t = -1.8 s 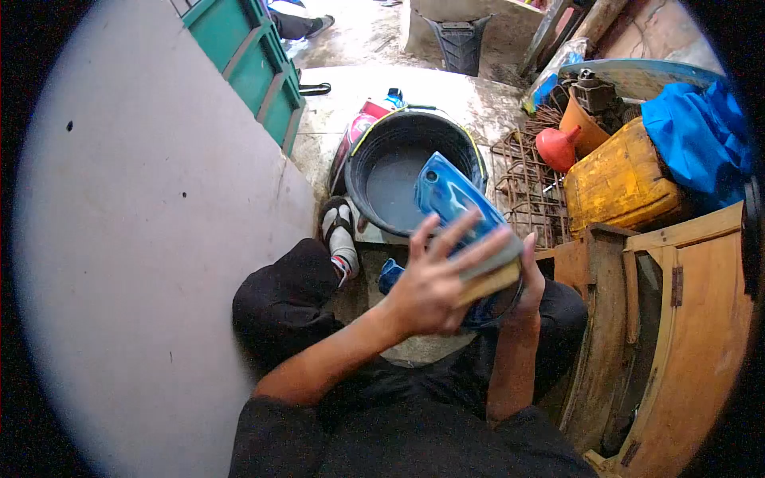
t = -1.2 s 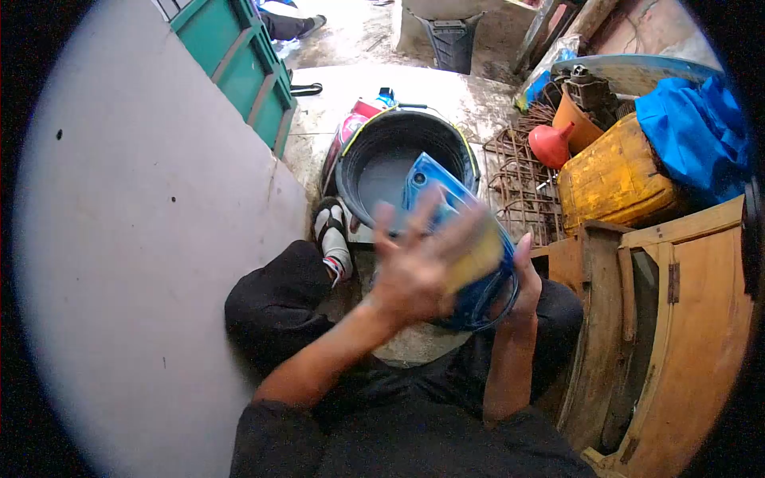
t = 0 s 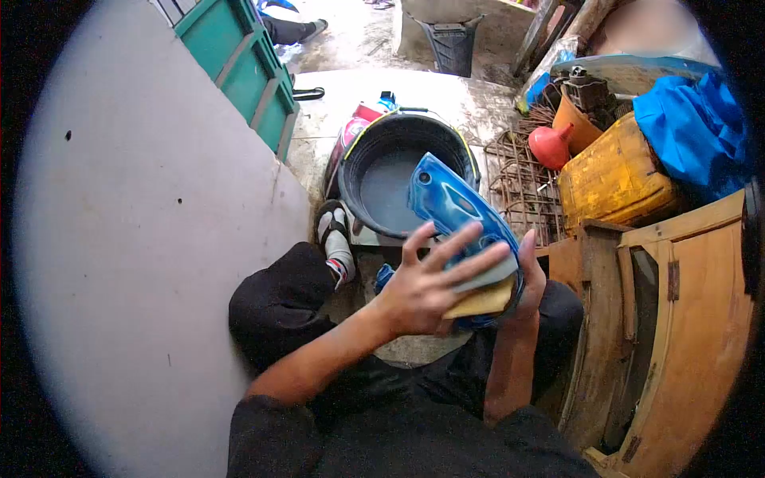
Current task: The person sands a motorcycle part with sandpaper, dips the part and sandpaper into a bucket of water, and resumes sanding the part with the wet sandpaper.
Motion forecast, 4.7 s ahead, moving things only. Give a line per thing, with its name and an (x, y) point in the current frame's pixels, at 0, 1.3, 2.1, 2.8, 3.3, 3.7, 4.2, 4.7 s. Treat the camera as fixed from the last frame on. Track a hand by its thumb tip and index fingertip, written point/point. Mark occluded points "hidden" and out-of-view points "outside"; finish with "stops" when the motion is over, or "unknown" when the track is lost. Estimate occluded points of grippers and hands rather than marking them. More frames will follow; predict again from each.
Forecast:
blue U-shaped motorcycle panel: (476, 239) (472, 260) (473, 267) (473, 262) (467, 268) (473, 282) (467, 271) (464, 270)
folded sandpaper sheet: (483, 289) (445, 204) (420, 184) (435, 193) (449, 201) (480, 241) (459, 223) (389, 171)
left hand: (455, 281)/(482, 251) (430, 237)/(458, 203) (416, 220)/(431, 182) (436, 228)/(457, 202) (440, 225)/(456, 195) (406, 188)/(409, 158) (447, 244)/(459, 221) (413, 190)/(408, 178)
right hand: (535, 230)/(475, 224) (522, 221)/(469, 214) (529, 225)/(471, 217) (530, 220)/(468, 212) (515, 223)/(464, 220) (517, 221)/(464, 215) (517, 221)/(456, 222) (519, 222)/(458, 221)

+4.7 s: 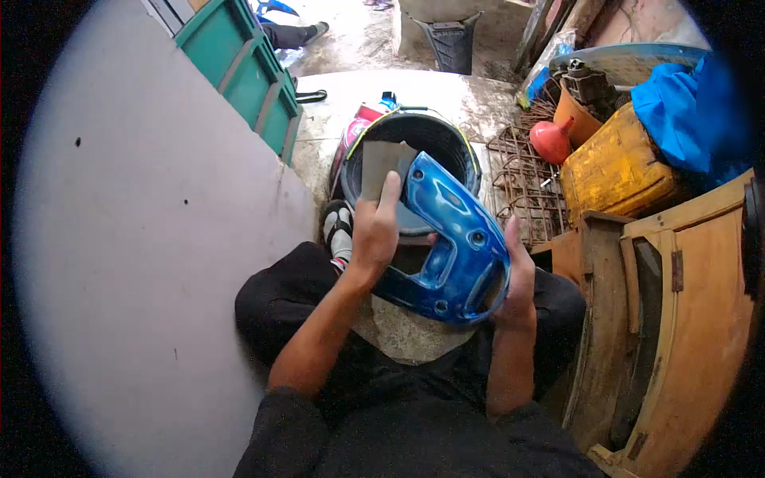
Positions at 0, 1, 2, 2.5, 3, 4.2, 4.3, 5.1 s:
blue U-shaped motorcycle panel: (461, 263) (476, 260) (488, 221) (488, 223) (490, 225) (493, 229) stops
folded sandpaper sheet: (385, 167) (476, 236) (467, 235) (439, 206) (407, 184) (403, 182) (454, 228) (463, 243)
left hand: (408, 186)/(404, 174) (459, 254)/(483, 231) (463, 259)/(481, 236) (436, 224)/(452, 194) (413, 204)/(421, 178) (412, 199)/(408, 175) (443, 239)/(448, 212) (459, 259)/(479, 228)
right hand: (515, 214)/(455, 215) (516, 210)/(467, 203) (511, 207)/(495, 191) (533, 207)/(507, 185) (531, 209)/(504, 188) (533, 218)/(508, 197) stops

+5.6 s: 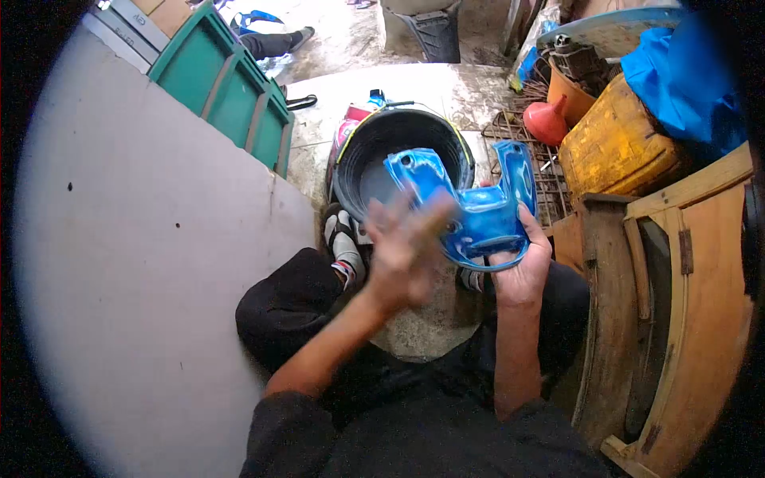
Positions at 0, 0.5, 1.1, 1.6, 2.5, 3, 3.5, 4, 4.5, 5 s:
blue U-shaped motorcycle panel: (483, 217) (477, 222) (471, 223) (464, 225) (461, 228) (461, 228) (459, 232) (466, 227) (462, 234) (459, 231)
folded sandpaper sheet: (433, 221) (385, 175) (413, 192) (403, 183) (417, 178) (417, 186) (409, 178) (407, 192) (417, 194) (413, 189)
left hand: (433, 243)/(446, 214) (404, 203)/(408, 172) (420, 220)/(425, 190) (406, 209)/(400, 178) (411, 200)/(401, 165) (419, 209)/(414, 175) (413, 208)/(410, 168) (421, 212)/(413, 177) (429, 217)/(415, 174) (423, 214)/(416, 177)
right hand: (524, 205)/(498, 185) (518, 210)/(491, 190) (512, 208)/(485, 187) (504, 213)/(487, 185) (494, 215)/(482, 183) (493, 220)/(488, 186) (495, 229)/(491, 192) (504, 222)/(490, 186) (475, 257)/(492, 185) (488, 254)/(496, 186)

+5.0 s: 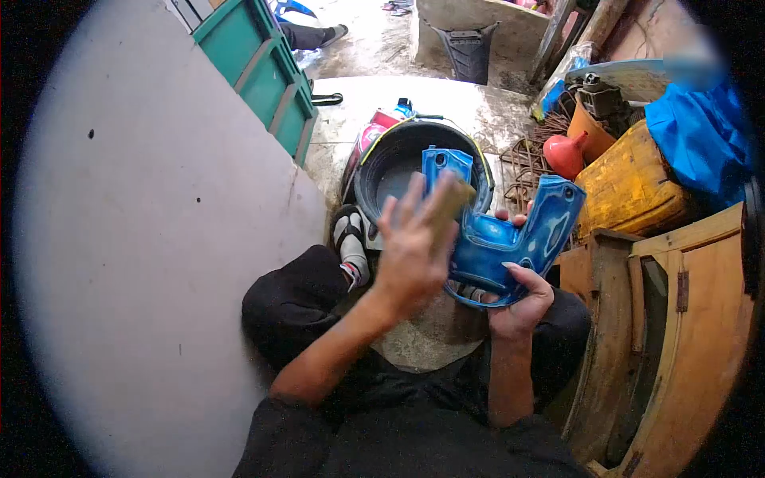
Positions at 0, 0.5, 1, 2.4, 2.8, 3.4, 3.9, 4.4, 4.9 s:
blue U-shaped motorcycle panel: (486, 249) (488, 244) (486, 244) (490, 245) (501, 243) (515, 246) (468, 200) (435, 195) (440, 180)
folded sandpaper sheet: (451, 203) (461, 222) (448, 208) (413, 170) (445, 175) (461, 217) (414, 154) (402, 174) (400, 172)
left hand: (457, 227)/(455, 191) (460, 249)/(463, 214) (452, 231)/(460, 200) (415, 202)/(424, 169) (457, 213)/(470, 169) (455, 248)/(488, 225) (417, 155)/(417, 158) (406, 178)/(398, 176) (402, 211)/(396, 205)
right hand: (513, 273)/(524, 211) (543, 239)/(516, 195) (543, 235)/(515, 200) (547, 236)/(520, 205) (560, 235)/(531, 203) (562, 237)/(533, 207) (486, 179)/(481, 169) (430, 185)/(429, 184) (428, 187)/(450, 194)

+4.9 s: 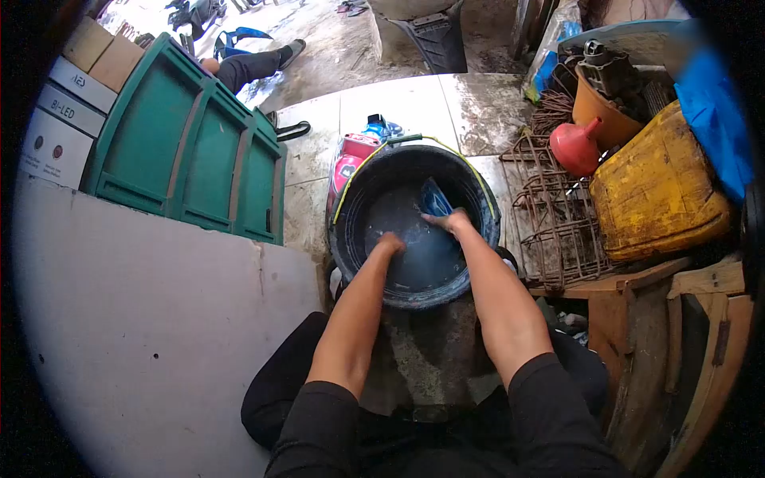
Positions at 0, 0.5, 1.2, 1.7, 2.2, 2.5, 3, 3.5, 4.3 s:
blue U-shaped motorcycle panel: (435, 204) (425, 216) (418, 240) (417, 248) (419, 225) (422, 226) (431, 225) (396, 188) (454, 211)
folded sandpaper sheet: (385, 212) (382, 211) (393, 238) (391, 221) (389, 201) (387, 199) (402, 217) (352, 180) (427, 241)
left hand: (399, 247)/(392, 240) (377, 211)/(374, 212) (382, 230)/(382, 234) (393, 241)/(391, 246) (378, 206)/(376, 210) (367, 192)/(366, 192) (401, 223)/(405, 202) (343, 192)/(350, 185) (416, 257)/(414, 213)
right hand: (422, 218)/(450, 217) (421, 207)/(429, 203) (418, 214)/(431, 224) (430, 219)/(439, 233) (433, 198)/(424, 205) (456, 194)/(435, 198) (443, 192)/(433, 191) (405, 196)/(406, 176) (454, 197)/(455, 192)

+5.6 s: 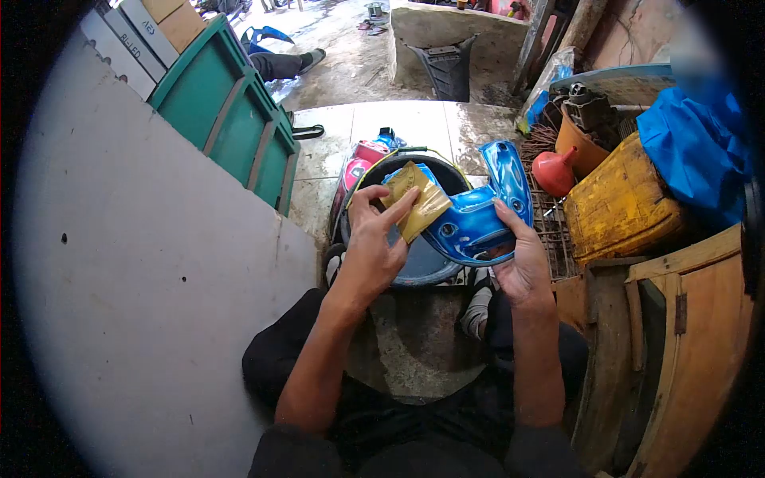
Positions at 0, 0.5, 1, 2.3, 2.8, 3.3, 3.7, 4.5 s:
blue U-shaped motorcycle panel: (475, 219) (469, 219) (470, 220) (490, 218) (498, 222) (485, 229) (475, 218) (473, 216)
folded sandpaper sheet: (415, 201) (382, 177) (368, 172) (386, 187) (459, 247) (449, 233) (474, 249) (473, 258)
left hand: (405, 226)/(413, 192) (386, 190)/(391, 210) (384, 195)/(381, 189) (413, 211)/(405, 179) (454, 264)/(457, 225) (450, 261)/(448, 218) (475, 282)/(497, 244) (455, 267)/(450, 251)
right hand: (499, 203)/(491, 196) (498, 206)/(490, 198) (500, 204)/(494, 196) (544, 202)/(495, 178) (547, 202)/(502, 182) (532, 208)/(481, 192) (544, 204)/(492, 183) (519, 215)/(488, 181)

